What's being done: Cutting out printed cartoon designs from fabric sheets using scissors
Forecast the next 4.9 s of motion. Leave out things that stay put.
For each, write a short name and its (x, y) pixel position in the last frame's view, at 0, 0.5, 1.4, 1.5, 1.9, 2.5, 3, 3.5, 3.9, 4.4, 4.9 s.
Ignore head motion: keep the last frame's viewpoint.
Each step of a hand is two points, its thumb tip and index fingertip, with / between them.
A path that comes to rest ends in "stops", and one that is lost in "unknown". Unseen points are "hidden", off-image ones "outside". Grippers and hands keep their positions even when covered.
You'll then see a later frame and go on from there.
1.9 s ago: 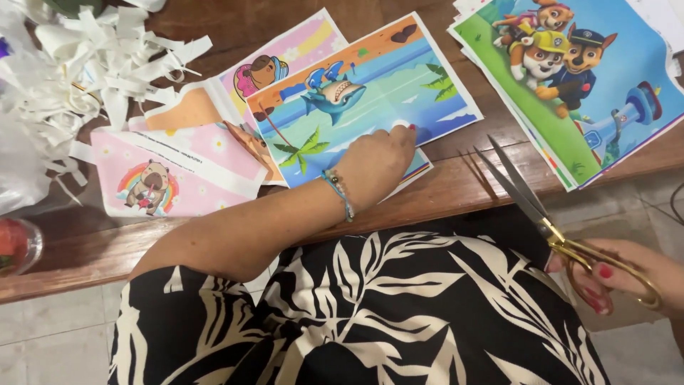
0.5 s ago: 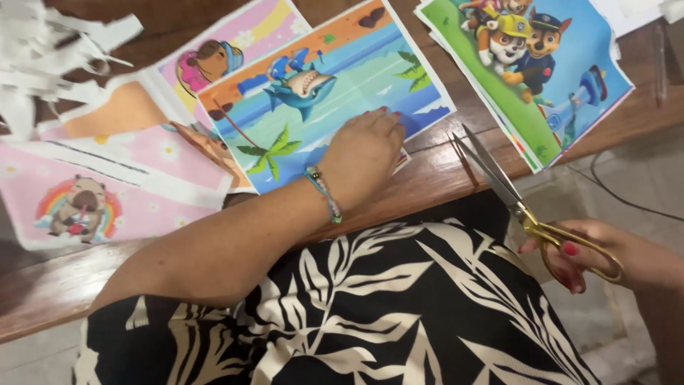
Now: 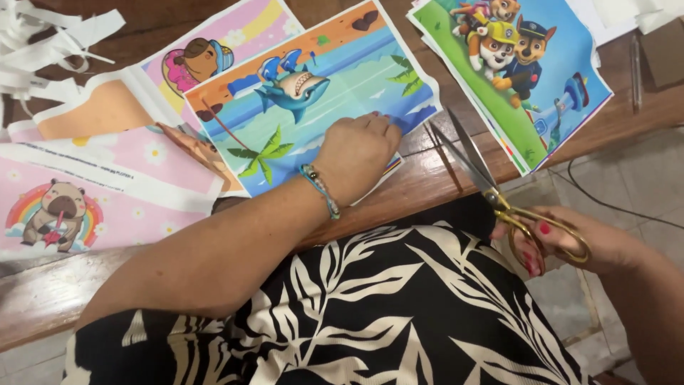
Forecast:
gold-handled scissors: (497, 200) (493, 218) (490, 201) (489, 201) (489, 203) (493, 209) (500, 215) (495, 211) (497, 213) (496, 208) (494, 204)
shark beach print fabric sheet: (312, 104) (319, 106) (332, 126) (330, 125) (332, 125) (338, 124) (349, 128) stops
left hand: (381, 136)/(384, 144) (383, 143)/(389, 152) (419, 235)/(416, 183) (418, 234)/(416, 183) (416, 230)/(417, 180) (411, 237)/(415, 184) (408, 238)/(406, 199) (407, 232)/(412, 199) (407, 224)/(412, 202) (404, 226)/(413, 201) (396, 225)/(413, 203)
right hand: (535, 234)/(496, 240) (539, 252)/(501, 266) (496, 244)/(487, 237) (493, 242)/(486, 236) (491, 242)/(487, 244) (500, 247)/(491, 249) (510, 253)/(500, 256) (497, 251)/(492, 250) (497, 251)/(493, 255) (495, 251)/(494, 250) (490, 242)/(491, 243)

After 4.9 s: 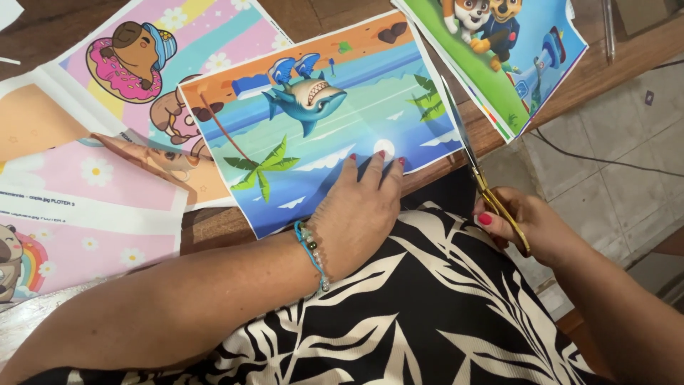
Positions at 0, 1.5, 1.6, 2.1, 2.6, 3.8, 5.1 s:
gold-handled scissors: (479, 180) (478, 178) (479, 178) (477, 174) (475, 170) (472, 166) (472, 165)
shark beach print fabric sheet: (322, 120) (325, 124) (326, 125) (328, 127) (330, 128) (333, 136) (338, 144)
left hand: (384, 216)/(398, 190) (386, 219)/(399, 197) (385, 221)/(402, 195) (385, 224)/(404, 197) (385, 228)/(405, 201) (391, 236)/(409, 208) (394, 246)/(411, 218)
right hand: (479, 220)/(479, 219) (478, 218)/(480, 218) (479, 219)/(478, 218) (476, 213)/(478, 216) (474, 208)/(474, 208) (471, 201)/(471, 204) (471, 199)/(471, 204)

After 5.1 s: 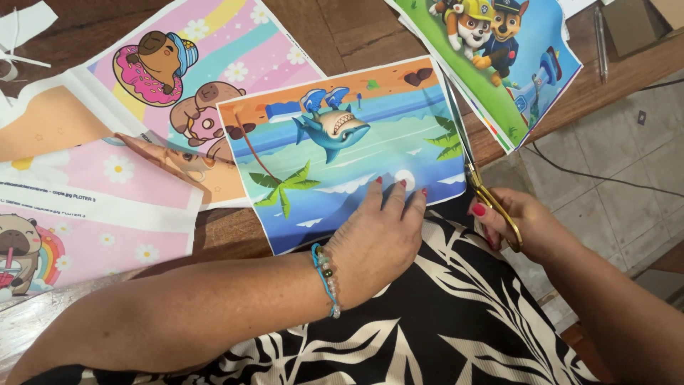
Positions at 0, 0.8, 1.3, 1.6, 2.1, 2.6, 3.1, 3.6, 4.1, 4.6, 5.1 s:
gold-handled scissors: (474, 176) (473, 175) (472, 172) (471, 174) (473, 175) (475, 172) (473, 167) (473, 165) (470, 159) stops
shark beach print fabric sheet: (347, 154) (346, 157) (347, 159) (347, 158) (349, 163) (350, 164) (351, 165) (351, 166) stops
left hand: (400, 253)/(417, 227) (395, 249)/(414, 225) (395, 250)/(415, 226) (399, 250)/(416, 228) (400, 255)/(418, 234) (407, 252)/(423, 232) (410, 254)/(426, 232) (419, 259)/(426, 240) (414, 254)/(417, 243) (411, 255)/(412, 249) (413, 258)/(414, 250)
right hand: (474, 210)/(474, 215) (471, 198)/(474, 213) (469, 195)/(473, 212) (470, 200)/(474, 215) (469, 201)/(476, 217) (471, 202)/(479, 215) (468, 194)/(476, 211) (470, 202)/(469, 209) (471, 193)/(465, 201) stops

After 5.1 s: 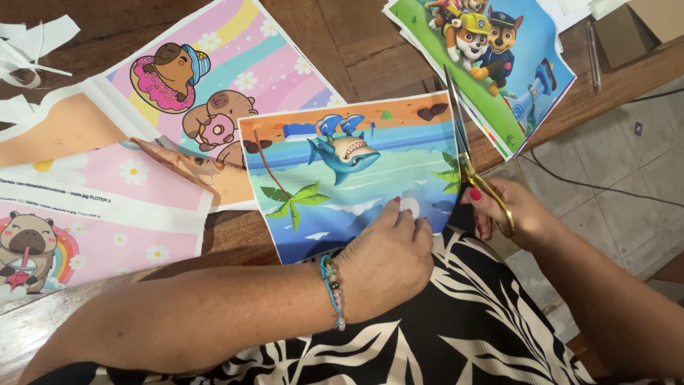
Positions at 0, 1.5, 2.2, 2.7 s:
gold-handled scissors: (467, 166) (469, 159) (469, 156) (468, 151)
left hand: (415, 261)/(417, 254) (413, 259)/(411, 255) (407, 258)/(406, 261) (404, 257)/(402, 262)
right hand: (467, 195)/(463, 205) (467, 187)/(483, 203) (466, 183)/(471, 198) (471, 176)/(465, 190)

